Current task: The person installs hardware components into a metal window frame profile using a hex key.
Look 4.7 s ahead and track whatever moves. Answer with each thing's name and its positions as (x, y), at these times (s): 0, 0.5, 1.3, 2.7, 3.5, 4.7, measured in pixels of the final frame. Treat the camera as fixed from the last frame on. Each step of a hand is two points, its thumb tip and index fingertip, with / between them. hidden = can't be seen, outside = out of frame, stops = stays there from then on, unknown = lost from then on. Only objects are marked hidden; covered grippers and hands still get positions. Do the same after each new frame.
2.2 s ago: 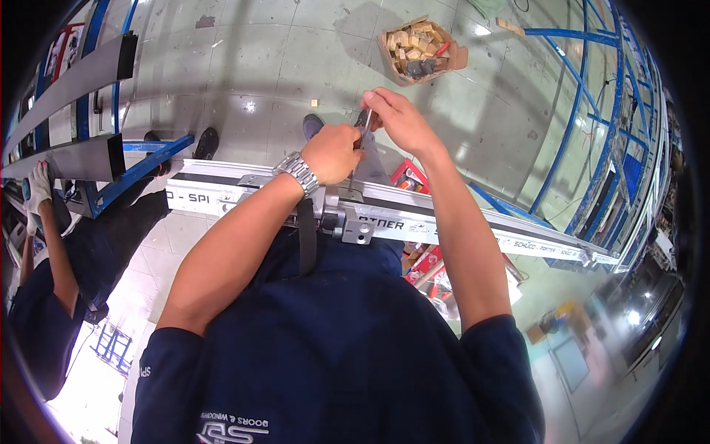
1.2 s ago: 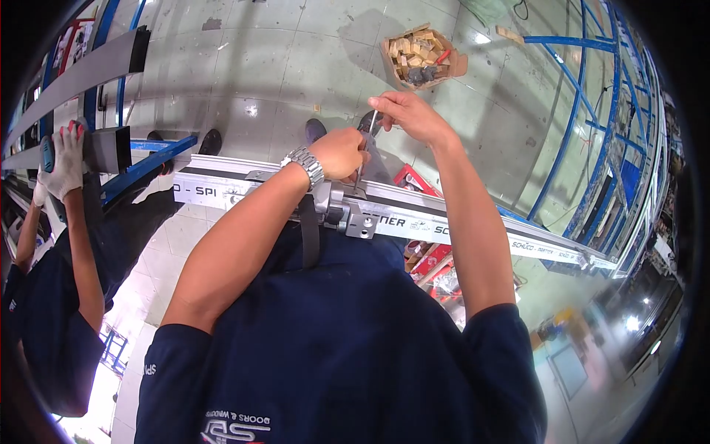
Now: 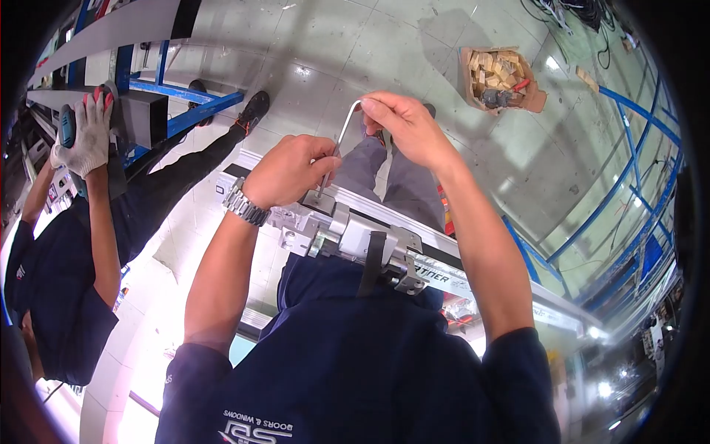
left hand: (338, 161)/(329, 173) (330, 162)/(329, 169) (334, 160)/(333, 164) (331, 173)/(327, 175) stops
right hand: (364, 103)/(356, 111) (343, 117)/(343, 109) (356, 96)/(334, 112) (345, 96)/(332, 109) (342, 94)/(358, 119) (325, 112)/(346, 116)

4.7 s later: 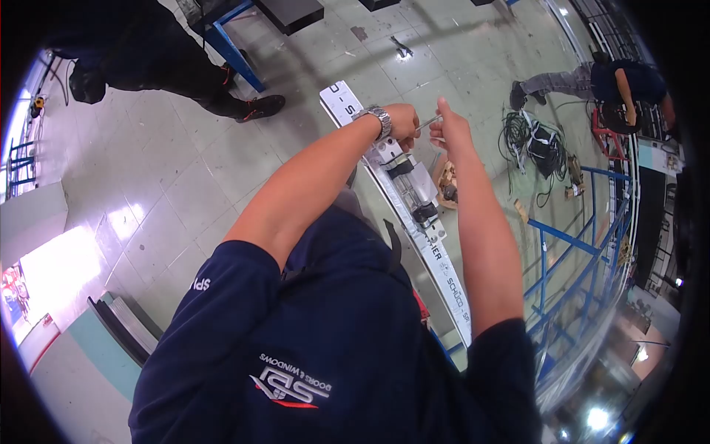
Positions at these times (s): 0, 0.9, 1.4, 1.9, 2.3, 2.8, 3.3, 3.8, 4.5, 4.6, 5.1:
silver L-shaped hex key: (423, 125) (385, 161) (377, 171) (417, 141) (430, 154) (425, 154) (431, 157) (440, 131) (418, 146) (420, 147) (421, 137)
left hand: (417, 134)/(412, 140) (377, 142)/(405, 136) (374, 152)/(403, 141) (411, 153)/(405, 141) (426, 160)/(406, 157) (425, 160)/(405, 157) (427, 154)/(401, 154) (439, 127)/(414, 143) (404, 160)/(417, 139) (407, 161)/(420, 139) (422, 147)/(406, 141)
right hand: (439, 102)/(431, 116) (430, 238)/(451, 222) (423, 243)/(444, 226) (428, 223)/(444, 212) (441, 199)/(437, 192) (433, 203)/(441, 193) (424, 243)/(447, 217) (451, 221)/(438, 228) (432, 216)/(451, 201) (431, 215)/(452, 199) (439, 188)/(431, 192)

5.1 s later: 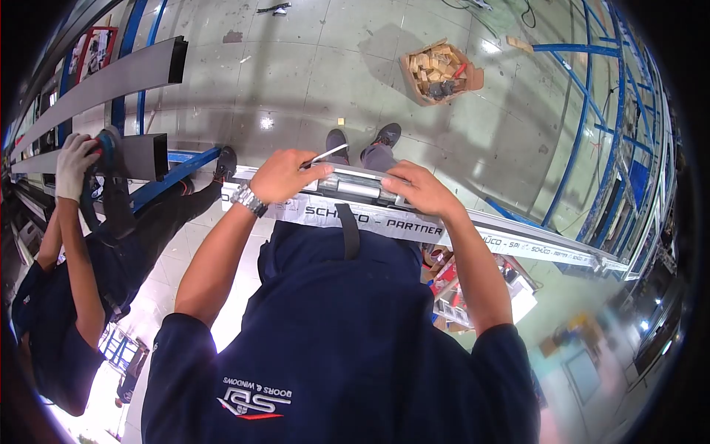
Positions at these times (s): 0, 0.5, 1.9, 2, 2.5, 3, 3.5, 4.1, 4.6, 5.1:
silver L-shaped hex key: (325, 154) (316, 195) (294, 213) (297, 183) (327, 189) (324, 155) (326, 240) (325, 157) (327, 244) (323, 251)
silver metal hinge: (355, 185) (356, 213) (357, 230) (357, 219) (353, 209) (357, 187) (355, 216) (352, 187) (356, 217) (357, 220)
left hand: (330, 172)/(319, 167) (318, 230)/(313, 192) (298, 227)/(302, 209) (296, 204)/(300, 194) (323, 205)/(319, 180) (331, 193)/(316, 172) (299, 232)/(311, 219) (327, 174)/(319, 168) (303, 231)/(312, 224) (306, 243)/(313, 233)
right hand: (384, 184)/(387, 178) (391, 241)/(399, 211) (410, 245)/(412, 229) (414, 228)/(412, 219) (380, 232)/(387, 196) (380, 203)/(387, 178) (379, 238)/(381, 234) (377, 183)/(377, 171) (378, 241)/(377, 238) (388, 252)/(403, 231)

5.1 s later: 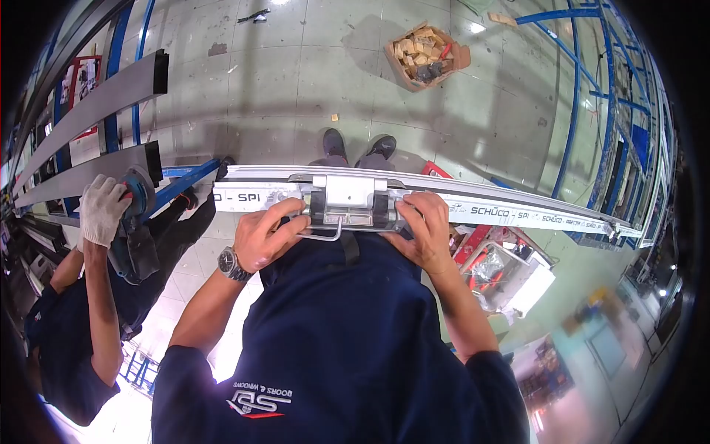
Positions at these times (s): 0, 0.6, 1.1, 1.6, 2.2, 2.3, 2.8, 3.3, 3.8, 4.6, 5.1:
silver L-shaped hex key: (317, 236) (290, 201) (282, 191) (307, 140) (314, 236) (312, 219) (308, 237) (300, 234) (303, 234) (314, 141) (380, 149)
silver metal hinge: (349, 200) (349, 201) (347, 194) (346, 171) (351, 204) (351, 199) (354, 221) (353, 217) (353, 210) (350, 170) (358, 173)
left hand: (300, 230)/(304, 218) (285, 209)/(287, 190) (304, 200)/(296, 173) (313, 159)/(301, 154) (298, 214)/(295, 207) (309, 213)/(296, 192) (307, 232)/(296, 216) (313, 228)/(294, 215) (309, 232)/(296, 205) (317, 155)/(306, 149) (374, 177)/(372, 178)
right hand: (387, 233)/(399, 205) (411, 216)/(411, 197) (399, 212)/(396, 180) (379, 167)/(383, 157) (392, 220)/(395, 202) (386, 214)/(393, 188) (397, 227)/(395, 201) (392, 220)/(396, 192) (386, 216)/(395, 188) (386, 166)/(387, 153) (468, 256)/(467, 247)

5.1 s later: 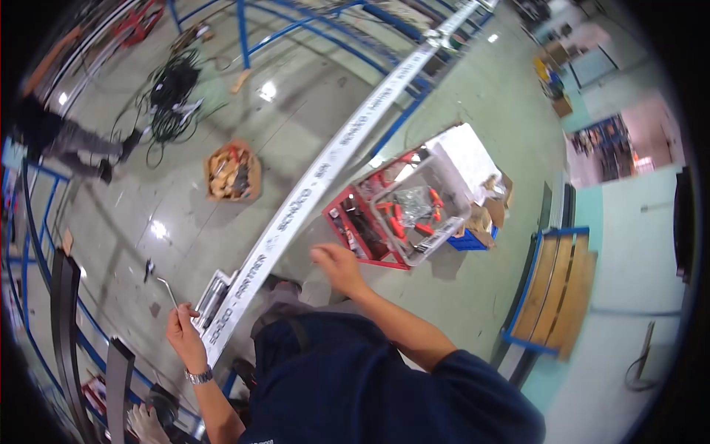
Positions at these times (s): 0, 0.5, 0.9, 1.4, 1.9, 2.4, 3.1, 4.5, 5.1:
silver L-shaped hex key: (171, 294) (358, 273) (386, 211) (439, 194) (499, 220) (537, 238) (525, 146) (535, 172) (530, 170)
white cardboard box: (466, 161) (466, 161) (466, 161) (466, 161) (466, 161) (499, 144) (515, 134) (519, 160) (520, 152)
left hand: (182, 306)/(192, 305) (365, 282)/(366, 284) (392, 220)/(390, 225) (444, 200)/(439, 205) (517, 167)/(510, 163) (509, 144)/(505, 135) (531, 142)/(530, 139) (521, 163)/(517, 162) (527, 160)/(525, 159)
right hand: (314, 254)/(315, 248) (416, 262)/(401, 258) (429, 246)/(413, 246) (459, 223)/(448, 228) (531, 239)/(521, 237) (534, 232)/(529, 234) (524, 147)/(520, 153) (532, 172)/(534, 179) (530, 172)/(527, 180)

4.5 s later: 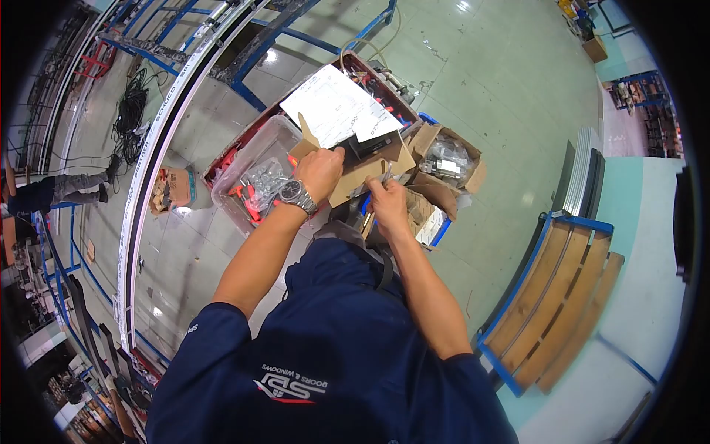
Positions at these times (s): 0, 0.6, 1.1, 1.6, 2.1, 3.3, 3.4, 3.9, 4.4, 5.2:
silver L-shaped hex key: (383, 173) (372, 171) (409, 178) (421, 176) (408, 192) (382, 182) (384, 183) (283, 223) (257, 259) hidden
white cardboard box: (355, 150) (348, 135) (386, 158) (397, 156) (389, 165) (334, 112) stops
small clear plastic bag of parts: hidden hidden hidden hidden hidden hidden (254, 202) (253, 228) (249, 265) (194, 269)
left hand: (339, 163)/(333, 162) (353, 154)/(350, 151) (235, 179)/(235, 160) (256, 196)/(251, 187) (364, 186)/(370, 177) (253, 203)/(242, 193) (258, 201)/(249, 193) (250, 228)/(246, 232) (249, 261)/(252, 256) (194, 270)/(199, 268)
right hand: (368, 176)/(372, 191) (359, 178)/(362, 192) (405, 170)/(404, 174) (413, 163)/(413, 168) (390, 202)/(395, 203) (367, 143)/(371, 153) (370, 143)/(374, 154) (269, 228)/(274, 220) (252, 269)/(255, 261) (193, 271)/(199, 271)

